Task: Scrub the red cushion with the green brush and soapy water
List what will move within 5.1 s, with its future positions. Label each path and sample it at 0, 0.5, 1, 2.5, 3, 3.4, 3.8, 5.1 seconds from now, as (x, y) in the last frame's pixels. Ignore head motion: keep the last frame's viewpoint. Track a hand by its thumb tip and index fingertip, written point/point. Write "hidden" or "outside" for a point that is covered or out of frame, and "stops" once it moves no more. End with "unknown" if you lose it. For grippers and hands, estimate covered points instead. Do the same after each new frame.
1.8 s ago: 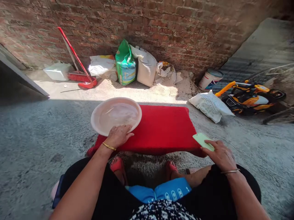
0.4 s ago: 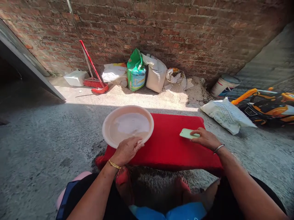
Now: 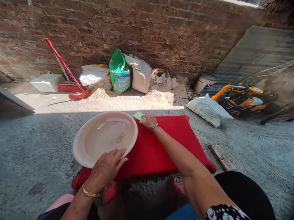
light green scrub brush: (140, 117) (194, 118) (144, 128) (143, 123) (200, 123) (153, 115) (141, 115) (196, 134)
left hand: (124, 158)/(126, 152) (125, 157)/(126, 152) (121, 157)/(125, 151) (125, 155)/(126, 150) (123, 155)/(126, 149) (124, 156)/(127, 149) (124, 155)/(127, 150) (122, 152)/(122, 147)
right hand: (141, 121)/(143, 118) (189, 119)/(192, 119) (148, 133)/(147, 127) (145, 129)/(145, 124) (197, 125)/(199, 124) (154, 118)/(155, 116) (142, 118)/(143, 116) (197, 133)/(194, 134)

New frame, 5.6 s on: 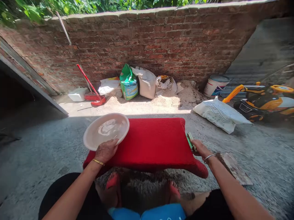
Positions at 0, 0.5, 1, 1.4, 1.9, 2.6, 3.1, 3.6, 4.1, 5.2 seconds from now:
light green scrub brush: (191, 143) (183, 133) (113, 163) (140, 143) (138, 137) (134, 149) (175, 150) (173, 162) (161, 145) (135, 137)
right hand: (190, 139)/(189, 141) (181, 137)/(183, 134) (117, 170)/(115, 162) (139, 149)/(140, 144) (138, 143)/(138, 138) (136, 157)/(135, 148) (176, 157)/(177, 149) (178, 170)/(173, 160) (162, 152)/(162, 144) (139, 141)/(136, 137)

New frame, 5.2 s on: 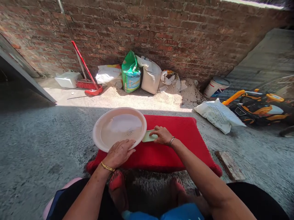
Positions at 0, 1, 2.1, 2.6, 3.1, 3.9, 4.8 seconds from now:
light green scrub brush: (150, 136) (170, 130) (203, 123) (200, 139) (203, 145) (179, 153) (149, 143)
left hand: (133, 150)/(135, 144) (131, 147)/(133, 143) (130, 147)/(133, 145) (131, 146)/(132, 143) (132, 146)/(131, 143) (175, 168)/(177, 148) (156, 151)/(151, 140)
right hand: (155, 140)/(151, 135) (173, 137)/(173, 129) (199, 125)/(203, 123) (202, 144)/(201, 139) (209, 153)/(206, 146) (182, 162)/(179, 154) (198, 144)/(200, 140)

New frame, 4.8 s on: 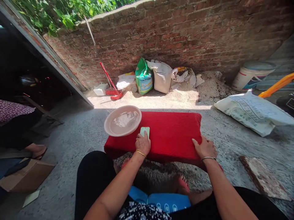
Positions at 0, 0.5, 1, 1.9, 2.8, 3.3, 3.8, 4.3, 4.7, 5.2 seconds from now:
light green scrub brush: (145, 134) (158, 126) (155, 118) (196, 121) (157, 121) (177, 131) (191, 147) (200, 146) (176, 134) (143, 138)
left hand: (150, 140)/(147, 132) (162, 133)/(159, 124) (161, 122)/(156, 116) (197, 124)/(194, 117) (161, 125)/(158, 119) (177, 138)/(176, 129) (188, 154)/(188, 142) (199, 154)/(197, 141) (181, 142)/(178, 133) (146, 144)/(145, 135)

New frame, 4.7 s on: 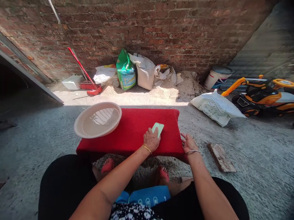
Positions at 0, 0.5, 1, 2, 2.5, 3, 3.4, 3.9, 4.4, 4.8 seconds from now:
light green scrub brush: (157, 130) (124, 138) (121, 147) (135, 154) (133, 153) (95, 150) (119, 152) (129, 150) (128, 140) (129, 135)
left hand: (161, 138)/(159, 129) (127, 143)/(126, 134) (122, 156)/(123, 145) (133, 162)/(133, 150) (132, 162)/(131, 150) (100, 156)/(99, 147) (118, 160)/(120, 149) (128, 158)/(130, 147) (129, 147)/(129, 139) (132, 141)/(130, 132)
right hand: (187, 134)/(180, 134) (182, 133)/(180, 133) (179, 133)/(177, 133) unknown

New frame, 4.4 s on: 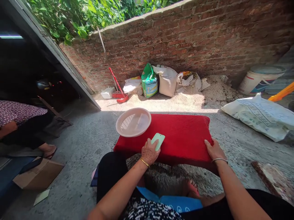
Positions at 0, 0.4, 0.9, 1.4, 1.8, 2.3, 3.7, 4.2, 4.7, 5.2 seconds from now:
light green scrub brush: (157, 142) (158, 137) (160, 138) (168, 151) (165, 153) (162, 131) (169, 137) (161, 141) (159, 147) (175, 151)
left hand: (159, 149)/(158, 141) (161, 143)/(158, 135) (163, 146)/(161, 138) (165, 157)/(167, 151) (164, 157)/(165, 154) (142, 138)/(140, 131) (141, 135)/(142, 134) stops
right hand: (205, 139)/(211, 139) (205, 139)/(212, 139) (205, 139)/(212, 139) (190, 139)/(192, 133) (167, 157)/(161, 151) (163, 136)/(161, 130) (169, 143)/(169, 137) (161, 146)/(162, 139) (160, 152)/(162, 145) (173, 157)/(177, 149)

